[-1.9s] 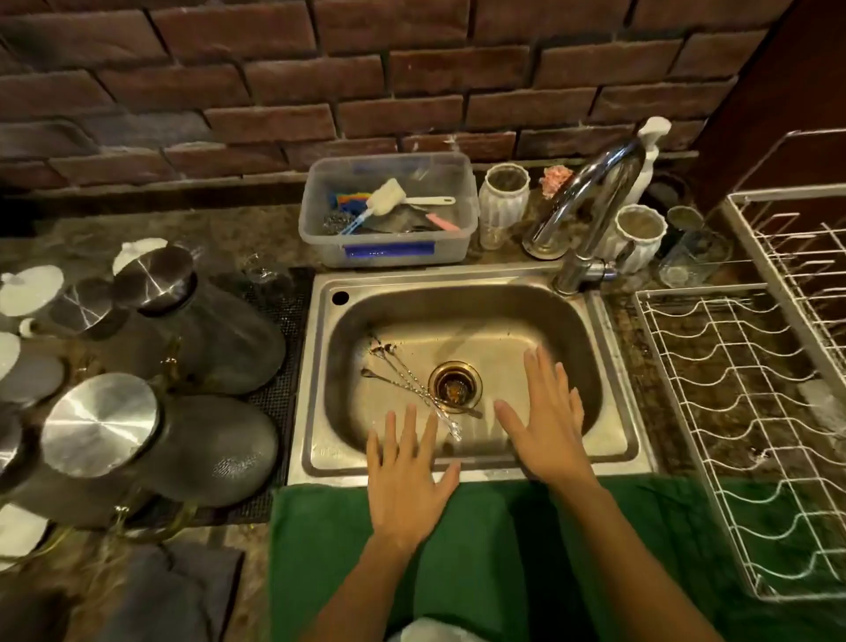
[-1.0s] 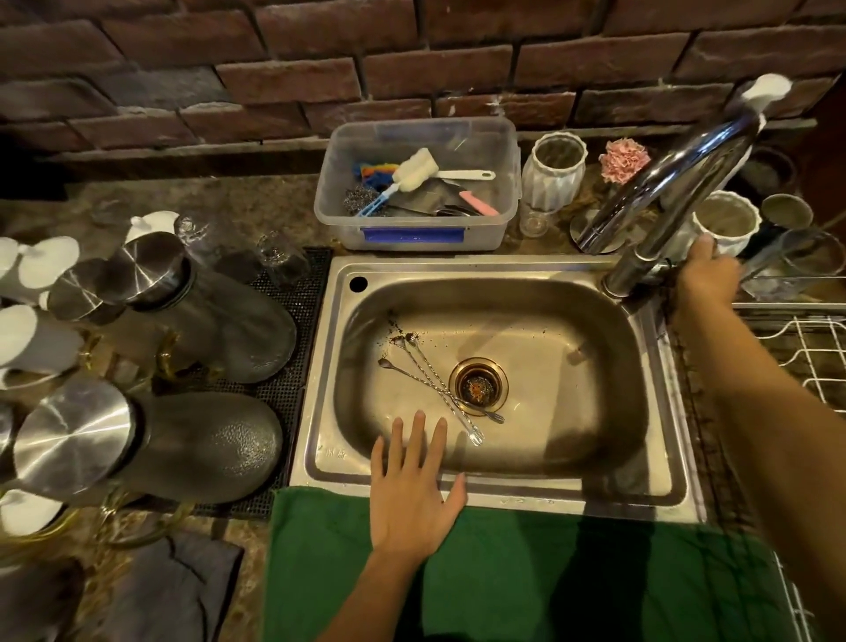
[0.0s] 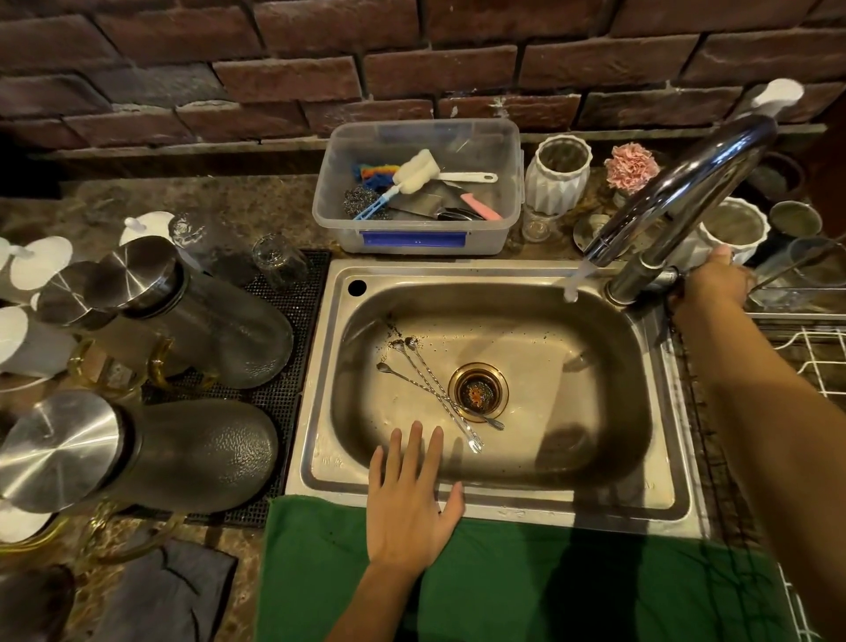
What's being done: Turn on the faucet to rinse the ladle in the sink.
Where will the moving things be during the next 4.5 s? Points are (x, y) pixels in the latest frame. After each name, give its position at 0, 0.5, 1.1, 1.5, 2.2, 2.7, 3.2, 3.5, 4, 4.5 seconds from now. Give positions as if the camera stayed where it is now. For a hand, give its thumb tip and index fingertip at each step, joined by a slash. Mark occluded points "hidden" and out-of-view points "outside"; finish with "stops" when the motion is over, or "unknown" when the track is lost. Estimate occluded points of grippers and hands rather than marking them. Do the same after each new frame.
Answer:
chrome faucet lever handle: (679, 275) (680, 276) (705, 272) stops
twisted metal bar spoon: (440, 396) (440, 396) (440, 396) (437, 395) (483, 418) (572, 418) (610, 411) stops
left hand: (457, 485)/(436, 430) (456, 485)/(434, 432) (406, 390)/(412, 391) (425, 378)/(417, 386) (462, 393)/(460, 407) (462, 383)/(468, 374) (514, 340)/(527, 346) (520, 344)/(525, 345) (519, 346)/(531, 349) (522, 343)/(533, 342)
right hand: (718, 244)/(716, 262) (721, 244)/(720, 265) (628, 365)/(620, 362) (594, 421)/(579, 413) (503, 416)/(481, 421) (590, 426)/(579, 417) (627, 422)/(611, 407) (621, 422)/(608, 409) (632, 419)/(614, 407) (626, 416)/(610, 404)

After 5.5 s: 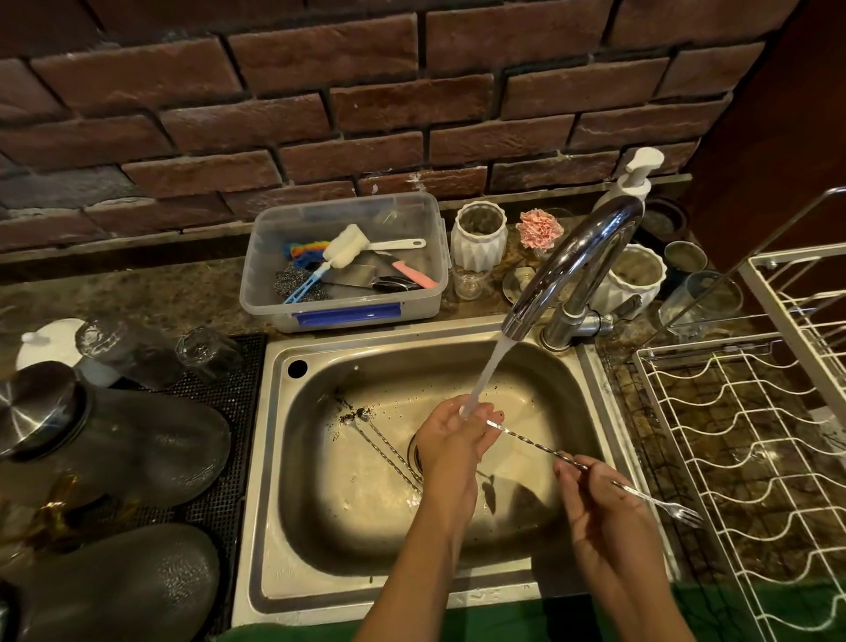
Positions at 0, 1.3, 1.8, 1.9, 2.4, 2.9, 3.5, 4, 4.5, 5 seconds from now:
twisted metal bar spoon: (570, 461) (557, 445) (517, 401) (520, 405) (459, 406) (410, 419) (391, 432) (383, 428) (386, 419) (429, 411)
left hand: (484, 409)/(477, 399) (463, 409)/(472, 406) (424, 409)/(441, 402) (431, 413)/(447, 406) (377, 430)/(378, 417) (319, 442)/(334, 434) (306, 458)/(314, 446) (311, 431)/(319, 421) (393, 412)/(394, 405) (449, 402)/(453, 400)
right hand: (585, 464)/(566, 454) (546, 441)/(534, 434) (466, 400)/(454, 396) (447, 405)/(433, 404) (461, 403)/(459, 397) (479, 398)/(474, 397) (484, 387)/(444, 404) (466, 405)/(455, 402) (455, 392)/(448, 396) (516, 391)/(494, 395)

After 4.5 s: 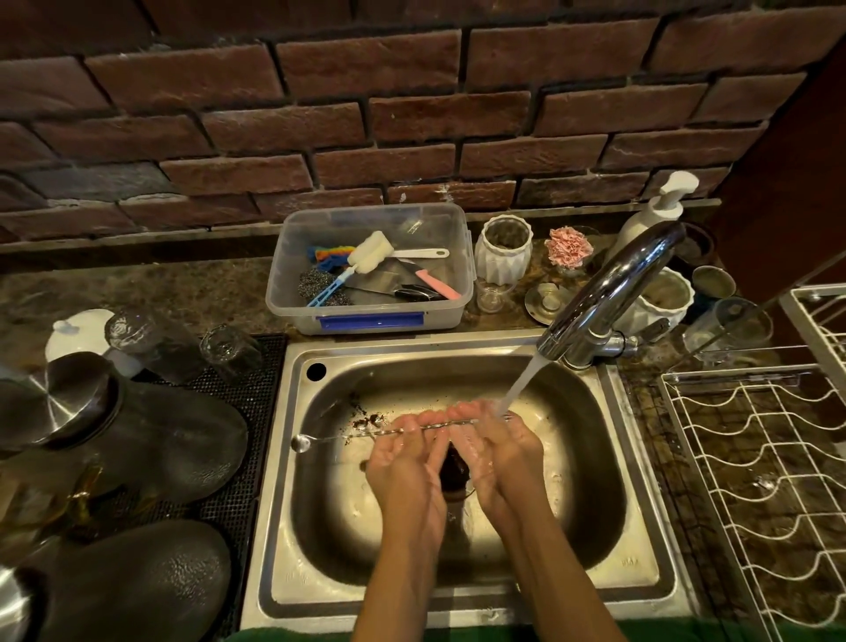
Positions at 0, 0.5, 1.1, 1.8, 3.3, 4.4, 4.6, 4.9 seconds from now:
twisted metal bar spoon: (407, 429) (451, 423) (494, 422) (585, 441) (503, 473) (514, 473) stops
twisted metal bar spoon: (375, 421) (375, 421) (375, 421) (375, 421) (414, 471) (494, 474) (527, 475) (550, 478)
left hand: (415, 422)/(416, 415) (471, 415)/(475, 413) (481, 414)/(486, 413) (467, 403)/(493, 405) (394, 460)/(391, 464) (478, 462)/(473, 468) (457, 469)/(460, 459) (467, 419)/(469, 415)
right hand: (478, 406)/(469, 409) (540, 408)/(516, 411) (580, 415)/(546, 420) (693, 446)/(643, 445) (498, 494)/(493, 490) (512, 483)/(497, 479) (549, 489)/(544, 484) (570, 492)/(566, 484)

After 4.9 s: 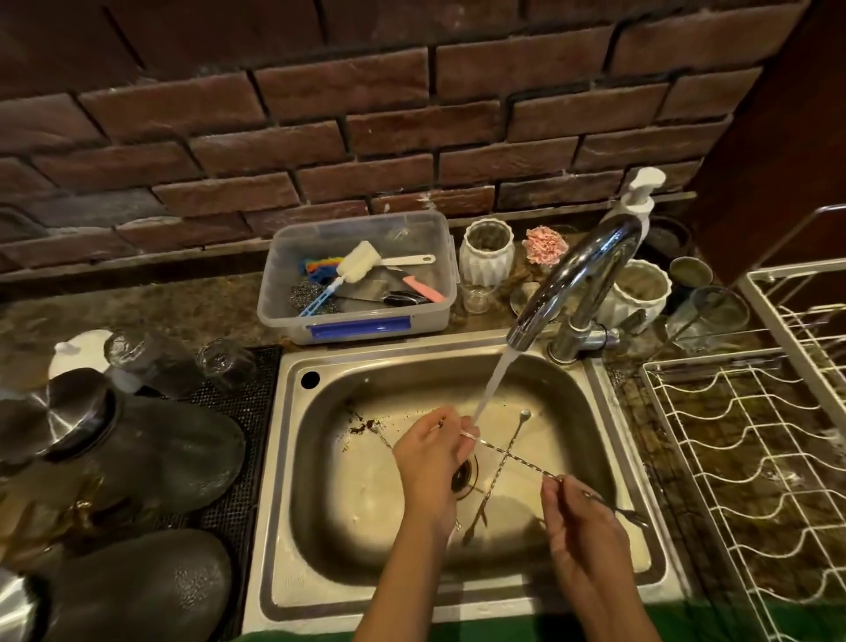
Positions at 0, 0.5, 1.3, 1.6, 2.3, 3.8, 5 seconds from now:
twisted metal bar spoon: (535, 469) (564, 473) (568, 471) (570, 467) (568, 474) (550, 408) (415, 438)
left hand: (453, 416)/(456, 412) (480, 417)/(482, 414) (477, 415)/(478, 398) (487, 416)/(480, 394) (484, 414)/(484, 409) (447, 413)/(448, 406) (322, 466)/(324, 455)
right hand: (557, 482)/(553, 475) (581, 487)/(576, 476) (583, 487)/(571, 469) (583, 481)/(572, 466) (582, 488)/(570, 475) (523, 406)/(512, 402) (490, 414)/(481, 414)

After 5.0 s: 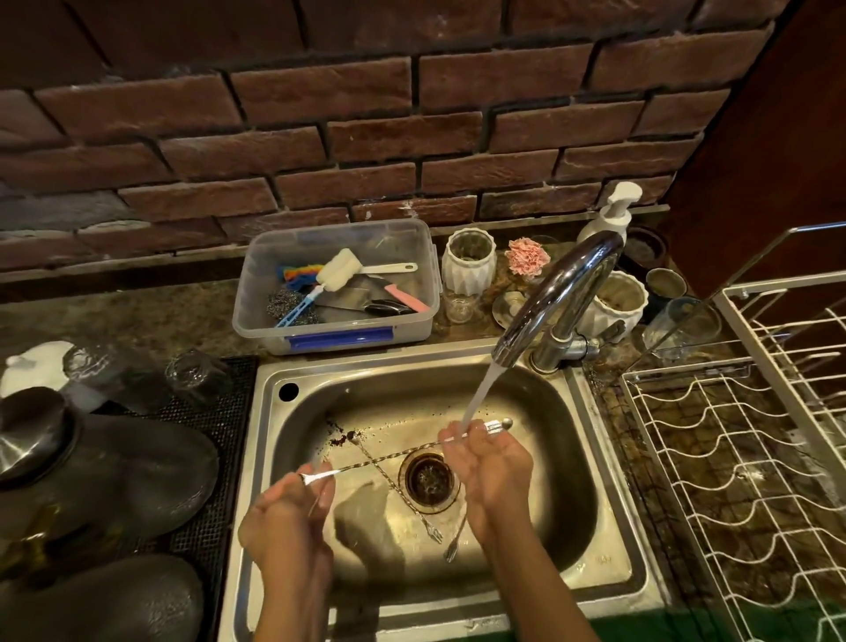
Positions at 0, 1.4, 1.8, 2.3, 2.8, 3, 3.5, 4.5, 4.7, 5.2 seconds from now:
twisted metal bar spoon: (398, 454) (370, 441) (377, 443) (379, 450) (394, 443) (446, 438) (543, 441) (421, 432) (402, 430) (465, 463)
left hand: (301, 485)/(303, 473) (286, 451)/(286, 435) (297, 457)/(299, 447) (295, 467)/(298, 454) (311, 451)/(318, 445) (383, 440)/(388, 433) (449, 417)/(456, 413) (411, 427)/(409, 418) (396, 421)/(392, 417) (465, 455)/(476, 459)
right hand: (474, 427)/(465, 427) (455, 423)/(442, 416) (445, 417)/(443, 413) (486, 405)/(427, 425) (467, 412)/(447, 421) (495, 423)/(476, 424) (614, 439)/(584, 431) (476, 427)/(466, 421) (467, 437)/(465, 442) (465, 497)/(458, 506)

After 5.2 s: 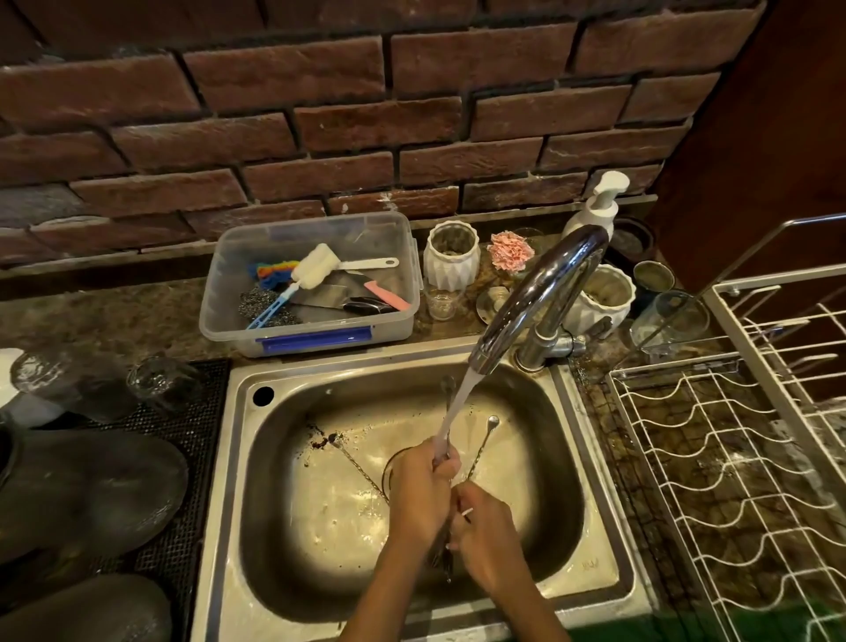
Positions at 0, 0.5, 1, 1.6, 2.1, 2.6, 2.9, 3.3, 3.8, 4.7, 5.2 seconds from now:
twisted metal bar spoon: (447, 470) (483, 478) (475, 485) stops
twisted metal bar spoon: (373, 483) (373, 483) (382, 481) (389, 468) (495, 495) (547, 508) (552, 512) (545, 505) (542, 504) (554, 505) (545, 502)
left hand: (448, 460)/(459, 464) (383, 484)/(390, 477) (368, 471)/(357, 474) (383, 465)/(382, 465) (370, 440)/(373, 431) (440, 438)/(452, 432) (437, 431)/(449, 434) (431, 432)/(447, 434) (425, 422)/(445, 426) (431, 424)/(456, 428) (433, 430)/(436, 414)
right hand: (448, 504)/(441, 513) (472, 506)/(471, 512) (465, 513)/(464, 510) (412, 495)/(401, 497) (525, 491)/(512, 487) (568, 506)/(552, 501) (571, 505)/(556, 500) (558, 501)/(546, 495) (554, 504)/(543, 498) (567, 508)/(546, 496) (557, 500)/(543, 495)

